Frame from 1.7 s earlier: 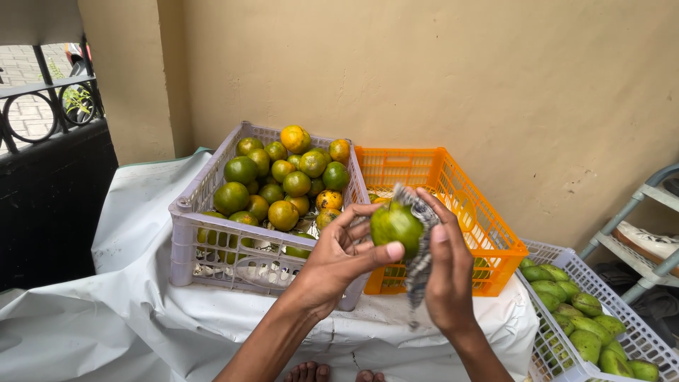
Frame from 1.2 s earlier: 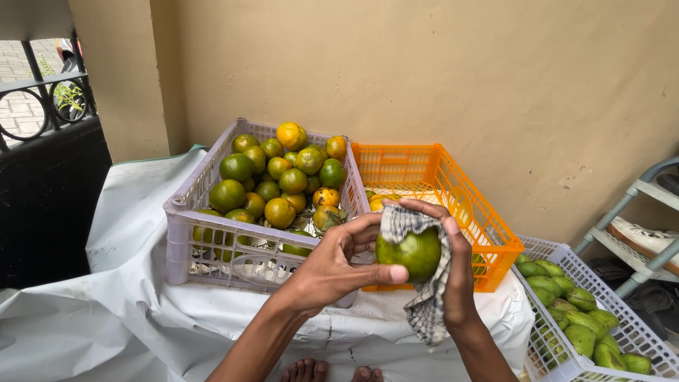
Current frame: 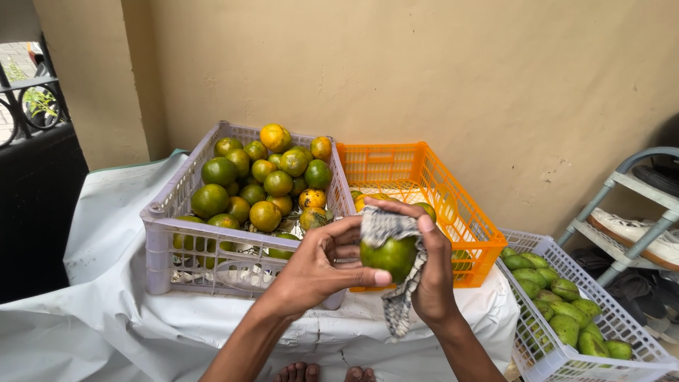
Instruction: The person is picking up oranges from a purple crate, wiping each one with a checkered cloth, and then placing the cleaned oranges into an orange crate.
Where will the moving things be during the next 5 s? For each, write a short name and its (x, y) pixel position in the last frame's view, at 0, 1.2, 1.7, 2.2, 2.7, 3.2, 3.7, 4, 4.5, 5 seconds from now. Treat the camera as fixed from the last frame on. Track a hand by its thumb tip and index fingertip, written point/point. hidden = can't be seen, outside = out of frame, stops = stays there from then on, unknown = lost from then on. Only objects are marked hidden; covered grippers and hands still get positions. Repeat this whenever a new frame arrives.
green orange: (388, 255) (382, 263) (371, 238) (361, 214) (372, 218) (381, 266) (378, 248) (377, 237) hidden hidden
checkered cloth: (401, 255) (382, 246) (365, 236) (375, 230) (390, 243) (382, 248) (358, 232) (394, 254) (368, 245) (350, 222)
left hand: (380, 287)/(385, 226) (375, 293)/(385, 233) (362, 280)/(372, 233) (363, 251)/(353, 193) (375, 256)/(365, 200) (377, 299)/(385, 252) (355, 275)/(363, 243) (375, 271)/(370, 210) (373, 290)/(378, 252) (358, 263)/(356, 223)
right hand: (426, 223)/(380, 206) (405, 230)/(369, 211) (376, 241)/(358, 217) (386, 234)/(383, 191) (413, 222)/(395, 197) (399, 234)/(365, 216) (362, 244)/(348, 213) (413, 220)/(377, 198) (383, 236)/(379, 196) (362, 241)/(355, 201)

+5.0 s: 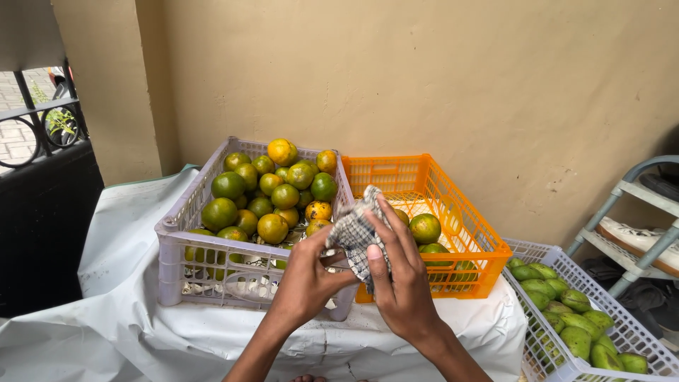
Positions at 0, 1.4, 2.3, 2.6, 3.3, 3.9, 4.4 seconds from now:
green orange: hidden (379, 259) (365, 224) (377, 268) (383, 273) (377, 285) (376, 268)
checkered cloth: (359, 233) (383, 233) (375, 232) (375, 252) (396, 262) (378, 262) (360, 254)
left hand: (366, 273)/(364, 234) (380, 290)/(381, 241) (366, 263)/(359, 200) (380, 298)/(385, 246) (375, 302)/(377, 237) (373, 307)/(382, 256) (368, 292)/(370, 242)
right hand: (370, 252)/(363, 213) (395, 252)/(401, 207) (384, 246)/(388, 202) (389, 242)/(368, 223) (409, 241)/(377, 222) (396, 246)/(369, 226) (367, 259)/(357, 237)

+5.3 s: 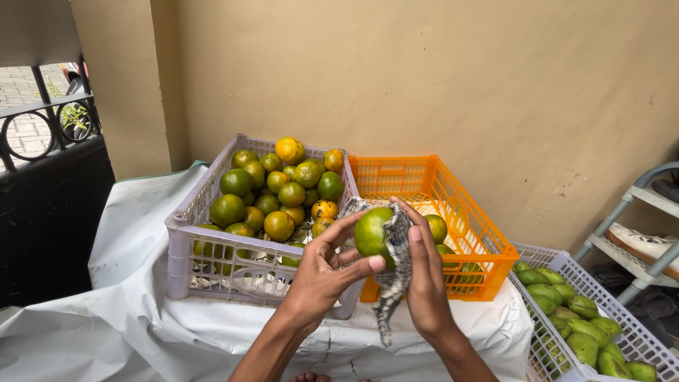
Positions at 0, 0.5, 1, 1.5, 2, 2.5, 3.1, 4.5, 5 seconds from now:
green orange: (379, 236) (382, 258) (379, 253) (382, 197) (380, 202) (367, 250) (380, 286) (373, 270) (364, 238)
checkered cloth: (396, 260) (395, 259) (390, 257) (396, 200) (402, 209) (397, 250) (390, 277) (381, 264) (372, 223)
left hand: (381, 269)/(373, 214) (379, 291)/(380, 233) (376, 296)/(378, 231) (394, 226)/(379, 174) (385, 233)/(376, 183) (367, 280)/(362, 222) (375, 324)/(373, 263) (365, 301)/(366, 247) (362, 272)/(363, 215)
right hand: (417, 232)/(395, 202) (412, 240)/(381, 213) (404, 252)/(389, 228) (413, 194)/(409, 155) (398, 235)/(409, 185) (399, 262)/(390, 238) (397, 296)/(394, 260) (393, 273)/(382, 243) (388, 242)/(382, 205)

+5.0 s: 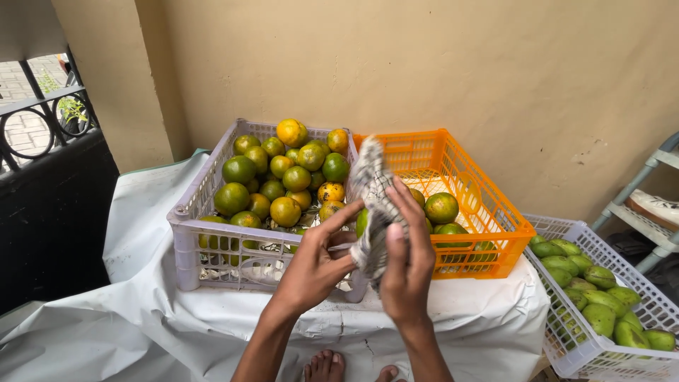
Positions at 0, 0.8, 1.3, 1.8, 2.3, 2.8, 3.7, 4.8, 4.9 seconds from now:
green orange: (368, 225) (373, 238) (368, 253) (359, 283) (350, 310) hidden hidden (322, 315) (329, 319)
checkered cloth: (375, 210) (385, 235) (382, 256) (359, 281) (359, 319) (358, 330) (352, 323) (335, 307) (345, 321)
left hand: (368, 261)/(365, 201) (374, 269)/(367, 211) (371, 288)/(361, 229) (364, 297)/(351, 243) (366, 360)/(347, 295) (360, 361)/(348, 311) (356, 362)/(343, 307) (332, 340)/(311, 289) (340, 345)/(318, 292)
right hand: (393, 230)/(385, 191) (399, 263)/(405, 220) (395, 274)/(400, 240) (378, 302)/(384, 262) (371, 354)/(380, 313) (369, 355)/(374, 316) (366, 355)/(375, 317) (352, 340)/(352, 299) (354, 332)/(357, 290)

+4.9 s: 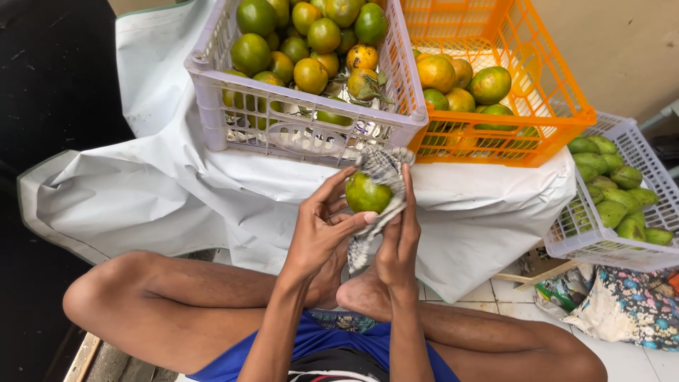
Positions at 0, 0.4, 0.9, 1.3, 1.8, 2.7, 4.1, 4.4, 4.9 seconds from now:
green orange: (367, 193) (369, 195) (366, 185) (373, 195) (375, 205) (375, 204) (379, 223) (377, 222) (374, 229)
checkered cloth: (384, 196) (387, 198) (384, 192) (387, 210) (394, 207) (391, 215) (394, 217) (389, 204) (387, 210)
left hand: (377, 218)/(356, 165) (378, 220)/(356, 160) (377, 207)/(357, 155) (379, 219)/(356, 172) (382, 233)/(363, 179) (385, 236)/(364, 178) (384, 256)/(370, 201) (387, 255)/(371, 194) (377, 261)/(366, 204)
right hand: (394, 208)/(400, 167) (395, 217)/(408, 186) (392, 228)/(400, 184) (404, 209)/(397, 177) (408, 227)/(418, 188) (403, 223)/(404, 186) (415, 229)/(398, 192) (399, 228)/(403, 191) (393, 222)/(394, 190)

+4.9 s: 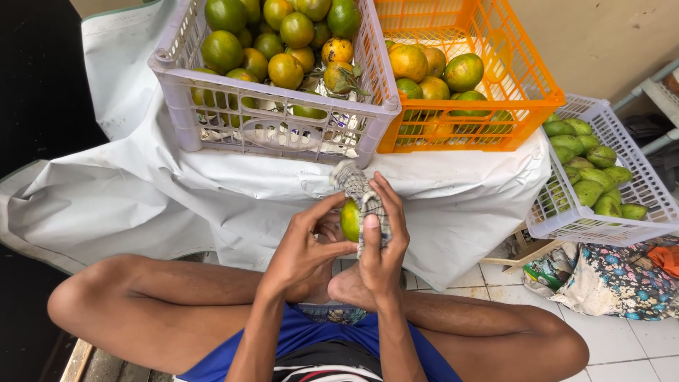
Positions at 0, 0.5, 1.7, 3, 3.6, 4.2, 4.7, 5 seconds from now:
green orange: (355, 220) (357, 222) (356, 200) (348, 217) (349, 225) (349, 214) (350, 210) (349, 225)
checkered cloth: (365, 199) (368, 201) (379, 199) (360, 203) (366, 209) (372, 205) (377, 205) (365, 210)
left hand: (360, 252)/(347, 196) (359, 254)/(352, 193) (371, 236)/(352, 170) (354, 248)/(347, 189) (356, 256)/(344, 196) (362, 248)/(345, 182) (362, 244)/(345, 178) (358, 256)/(349, 194)
right hand: (371, 212)/(371, 179) (372, 213)/(374, 178) (391, 204)/(381, 179) (360, 215)/(364, 179) (369, 214)/(364, 181) (377, 216)/(363, 185) (384, 215)/(367, 186) (363, 219)/(365, 181)

